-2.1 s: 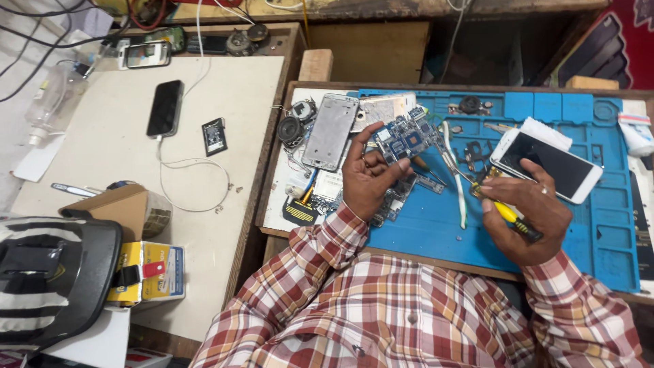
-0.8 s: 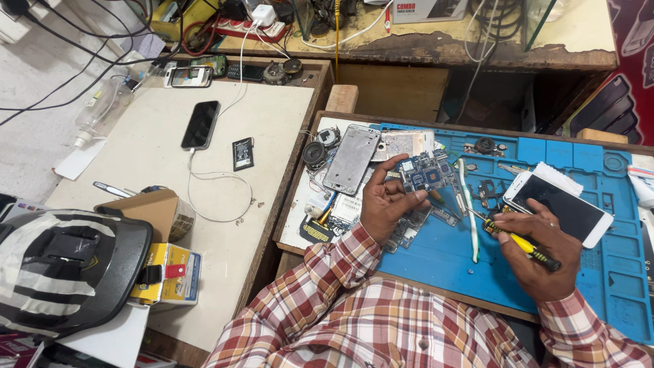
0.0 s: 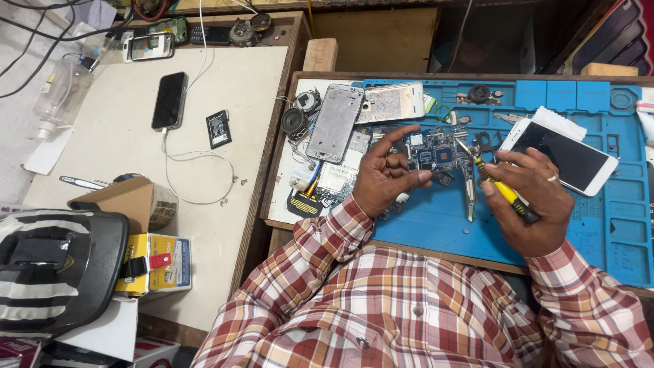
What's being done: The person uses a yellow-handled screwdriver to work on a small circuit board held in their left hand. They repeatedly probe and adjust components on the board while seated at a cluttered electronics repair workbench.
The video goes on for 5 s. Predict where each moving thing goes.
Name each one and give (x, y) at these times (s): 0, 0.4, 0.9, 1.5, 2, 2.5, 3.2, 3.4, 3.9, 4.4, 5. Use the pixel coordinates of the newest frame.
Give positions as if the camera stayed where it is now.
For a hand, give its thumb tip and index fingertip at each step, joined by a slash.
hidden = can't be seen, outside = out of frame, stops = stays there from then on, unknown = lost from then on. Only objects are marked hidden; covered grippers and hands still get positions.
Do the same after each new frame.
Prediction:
yellow-handled screwdriver: (503, 187) (528, 181) (465, 199) (467, 200) (467, 201) (497, 180) (495, 190) (490, 191) (487, 189) (485, 190) (479, 193)
left hand: (425, 175)/(418, 126) (424, 174)/(414, 126) (432, 186)/(429, 133) (430, 186)/(429, 132) (431, 188)/(429, 135) (421, 175)/(414, 125) (409, 155)/(413, 140) stops
right hand: (487, 184)/(491, 170) (512, 179)/(514, 164) (452, 201)/(453, 182) (457, 201)/(455, 185) (456, 204)/(452, 188) (481, 182)/(476, 167) (477, 181)/(466, 183) (475, 184)/(465, 185) (472, 185)/(461, 185) (470, 186)/(460, 185) (461, 191)/(456, 193)

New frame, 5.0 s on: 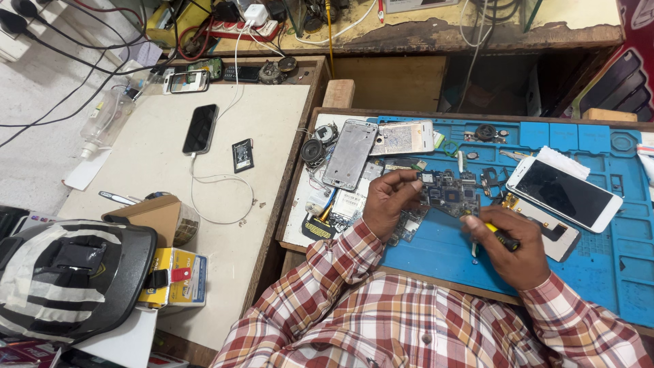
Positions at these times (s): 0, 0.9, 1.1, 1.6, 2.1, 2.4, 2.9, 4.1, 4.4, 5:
yellow-handled screwdriver: (488, 226) (478, 227) (472, 225) (474, 231) (478, 230) stops
right hand: (471, 223)/(466, 225) (462, 228)/(460, 231) (458, 227)/(454, 231) (459, 231)/(456, 234) (462, 230)/(454, 232) (465, 226)/(454, 226) stops

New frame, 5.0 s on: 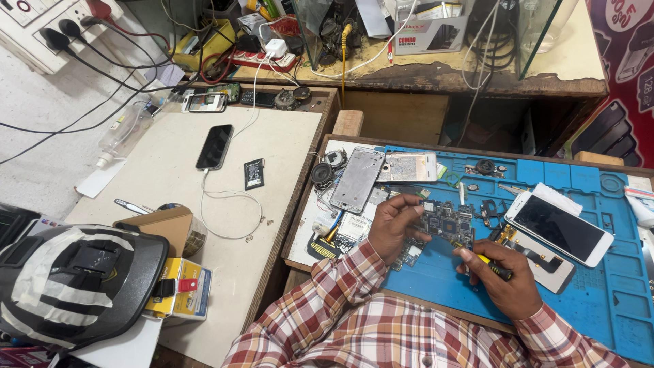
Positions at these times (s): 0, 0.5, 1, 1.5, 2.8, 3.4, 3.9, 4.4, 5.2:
small blue circuit board: (448, 222) (448, 223) (455, 220) (458, 222) (460, 223) (463, 227) (465, 228) (468, 225) (457, 215)
yellow-handled screwdriver: (480, 258) (481, 258) (486, 257) (488, 257) (494, 257) (503, 263) (501, 265) (505, 263) (516, 263)
right hand: (465, 255)/(455, 254) (466, 255)/(455, 254) (477, 246)/(462, 253) (475, 248)/(463, 256) (481, 250)/(467, 260) (487, 253)/(474, 263) (487, 255)/(472, 264) (492, 252)/(477, 264) (500, 253)/(500, 237)

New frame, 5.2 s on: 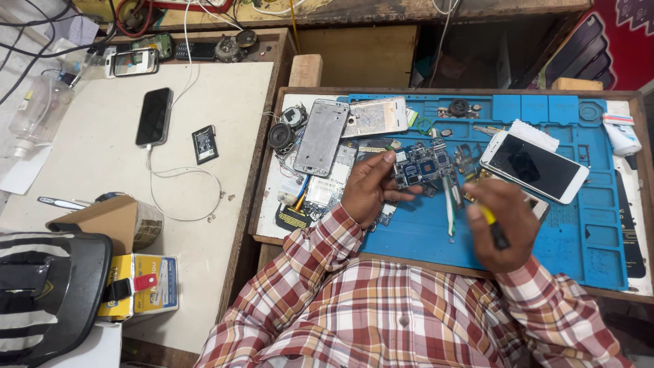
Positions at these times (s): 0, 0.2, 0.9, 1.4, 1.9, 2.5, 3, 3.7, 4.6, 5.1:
small blue circuit board: (424, 165) (434, 170) (439, 171) (442, 172) (441, 173) (435, 177) (421, 166) stops
yellow-handled screwdriver: (484, 212) (448, 214) (464, 213) (465, 209) (464, 208) (459, 219) (478, 199) (476, 197) (481, 196) (487, 191)
left hand: (389, 153)/(409, 159) (398, 162)/(417, 168) (404, 168)/(424, 168) (408, 172)/(427, 171) (407, 172)/(424, 175) (411, 174)/(420, 158) (401, 164)/(403, 152) (416, 183)/(408, 141) (422, 196)/(416, 144) (418, 194)/(412, 143)
right hand: (469, 202)/(468, 185) (442, 218)/(441, 197) (455, 212)/(451, 198) (455, 210)/(451, 194) (456, 208)/(452, 193) (451, 221)/(445, 207) (470, 200)/(470, 182) (466, 200)/(467, 181) (473, 198)/(470, 180) (478, 192)/(476, 175)

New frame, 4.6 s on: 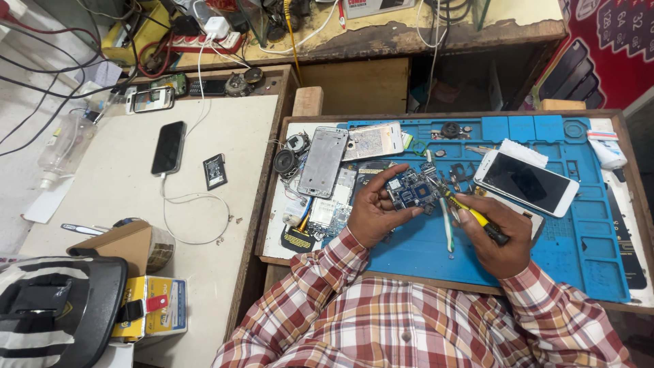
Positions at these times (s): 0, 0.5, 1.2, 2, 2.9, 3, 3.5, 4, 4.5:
yellow-handled screwdriver: (473, 213) (479, 208) (478, 210) (462, 223) (445, 225) (446, 225) (450, 227) (488, 205) (495, 203)
right hand: (465, 215)/(461, 197) (470, 209)/(468, 193) (467, 211)/(468, 192) (451, 225)/(452, 208) (435, 228)/(432, 212) (436, 228)/(431, 212) (440, 230)/(433, 215) (475, 206)/(473, 192) (484, 196)/(480, 186)

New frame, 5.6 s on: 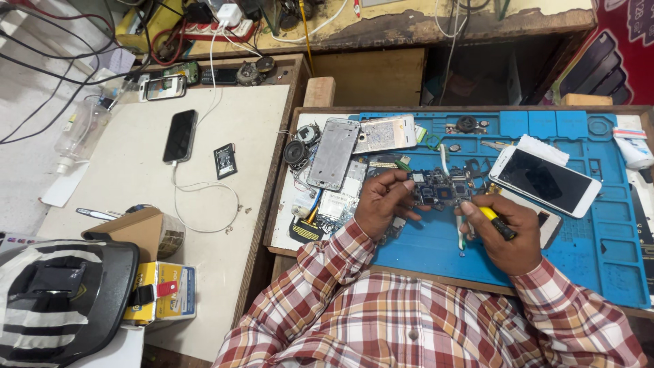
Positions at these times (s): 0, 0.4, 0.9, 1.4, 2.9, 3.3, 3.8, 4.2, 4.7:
small blue circuit board: (442, 189) (443, 190) (441, 190) (444, 189) (441, 189) (448, 188) (453, 201) (454, 206) (453, 208)
yellow-handled screwdriver: (486, 212) (486, 211) (486, 212) (490, 210) (486, 211) (495, 206) stops
left hand: (410, 183)/(416, 181) (409, 185)/(418, 184) (409, 186)/(417, 184) (411, 186)/(421, 181) (408, 185)/(417, 182) (413, 189)/(423, 185) (418, 196)/(424, 195) (422, 202)/(427, 199) (422, 202)/(427, 200)
right hand: (468, 209)/(463, 207) (469, 210)/(463, 206) (470, 211)/(464, 205) (473, 208)/(467, 204) (470, 210)/(463, 206) (476, 202)/(467, 202) (482, 202)/(483, 189) (482, 201)/(478, 197) (480, 208)/(478, 202)

